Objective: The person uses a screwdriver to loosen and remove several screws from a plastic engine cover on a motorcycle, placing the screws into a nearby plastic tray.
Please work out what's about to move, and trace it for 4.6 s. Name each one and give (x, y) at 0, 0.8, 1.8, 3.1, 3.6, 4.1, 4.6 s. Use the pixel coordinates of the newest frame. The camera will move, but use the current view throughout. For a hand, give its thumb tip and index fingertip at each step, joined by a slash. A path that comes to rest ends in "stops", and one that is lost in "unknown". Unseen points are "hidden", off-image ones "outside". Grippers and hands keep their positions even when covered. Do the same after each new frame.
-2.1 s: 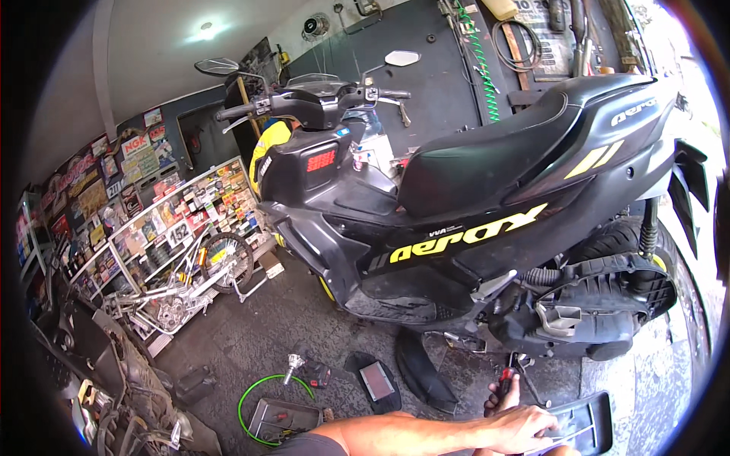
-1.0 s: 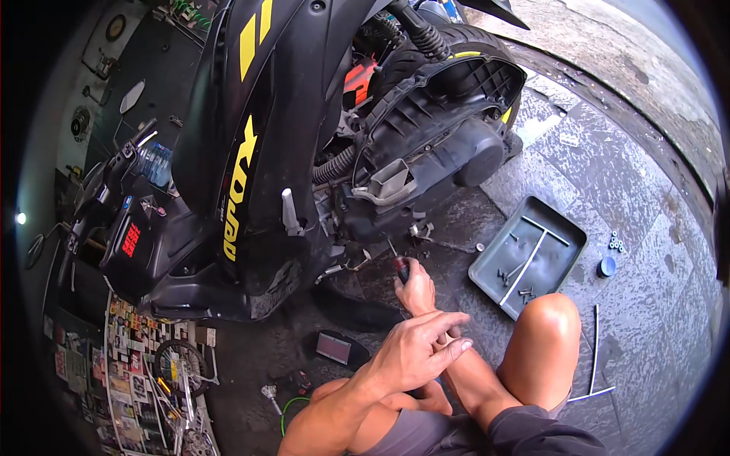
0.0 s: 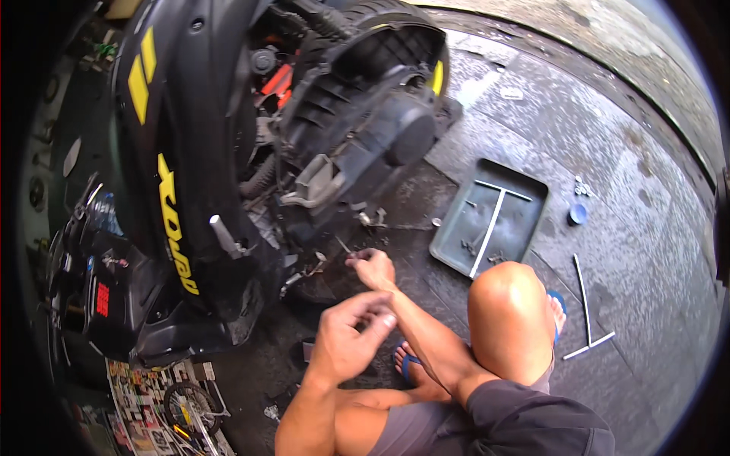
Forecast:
red and black handled screwdriver: (352, 255) hidden hidden (419, 246) (421, 209) (417, 204) (422, 195)
left hand: (390, 318)/(392, 298) (454, 245)/(444, 249) (465, 257)/(452, 257) (378, 195)/(387, 202) (368, 166)/(382, 169) stops
right hand: (351, 261)/(359, 259) (410, 311)/(413, 314) (414, 317)/(420, 322) (422, 259)/(421, 253) (425, 229)/(430, 211) (421, 225)/(426, 205) (427, 211)/(431, 196)

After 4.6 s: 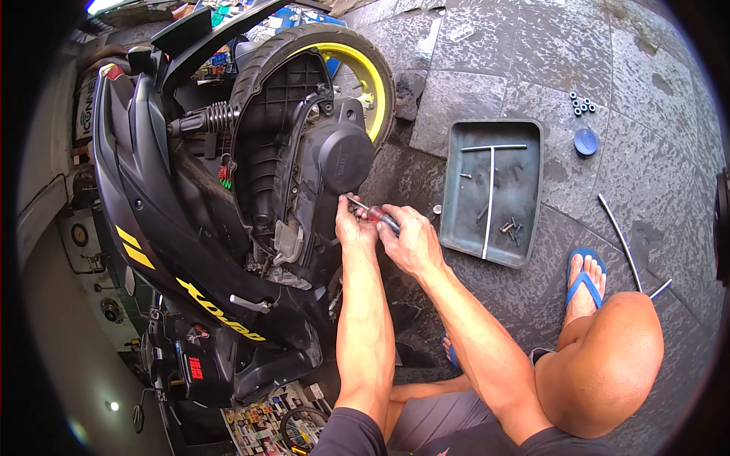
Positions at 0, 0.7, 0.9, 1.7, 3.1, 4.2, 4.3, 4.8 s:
red and black handled screwdriver: (375, 213) (382, 215) (386, 212) (375, 216) (401, 205) (397, 192) (394, 196) (396, 198)
left hand: (338, 194)/(347, 194) (350, 195)/(361, 193) (363, 198)/(379, 195) (358, 195)/(373, 203) (342, 263)/(345, 266) (325, 245)/(289, 255) (328, 242)/(292, 251) (328, 249)/(291, 258)
right hand: (385, 227)/(387, 208) (394, 226)/(396, 203) (398, 212)/(403, 207) (393, 232)/(399, 215) (416, 195)/(415, 211) (406, 204)/(407, 181) (390, 190)/(403, 189) (408, 180)/(400, 201)

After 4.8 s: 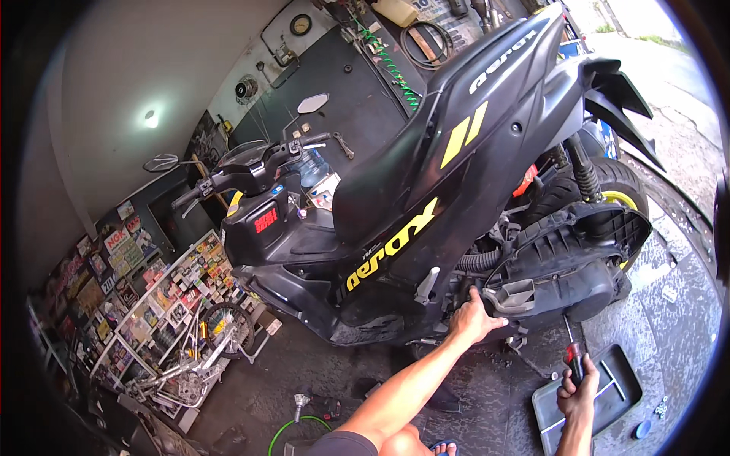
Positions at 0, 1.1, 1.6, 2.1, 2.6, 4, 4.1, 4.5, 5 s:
right hand: (590, 352)/(572, 355) (576, 360)/(578, 358) (585, 354)/(575, 364) (585, 354)/(577, 360) (570, 362)/(578, 349) (565, 373)/(581, 356) (567, 368)/(579, 357) (567, 363)/(576, 356) (585, 352)/(572, 356)

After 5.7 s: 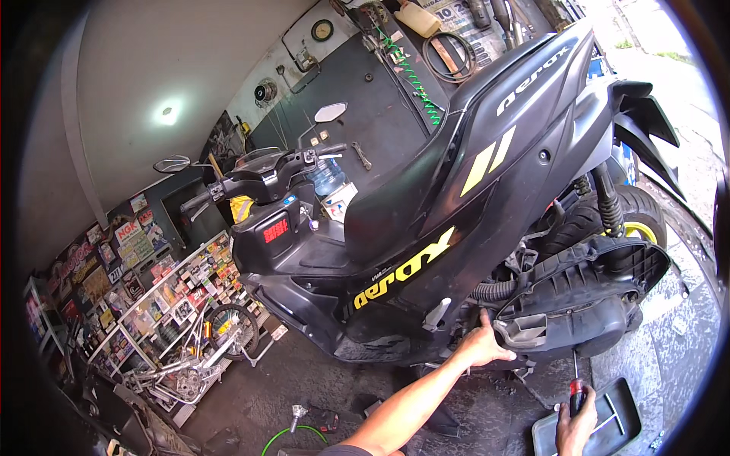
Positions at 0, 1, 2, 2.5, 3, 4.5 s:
right hand: (570, 399)/(584, 384) (571, 401)/(585, 390) (583, 392)/(579, 396) (581, 396)/(578, 386) (569, 393)/(582, 385) (573, 392)/(584, 383)

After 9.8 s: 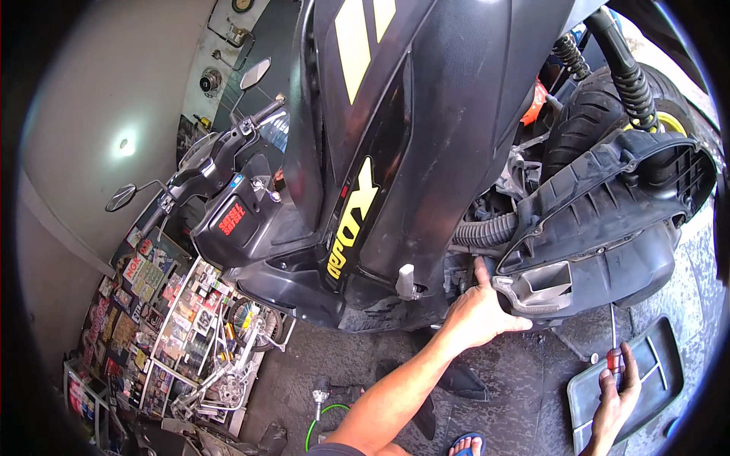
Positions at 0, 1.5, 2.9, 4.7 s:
red and black handled screwdriver: (615, 358) (606, 351) (546, 400) (539, 385)
left hand: (524, 322)/(469, 259) (524, 307)/(475, 262) (539, 315)/(546, 330) (525, 311)/(534, 322)
right hand: (607, 378)/(625, 345) (597, 369)/(616, 346) (540, 418)/(549, 397) (533, 403)/(548, 383)

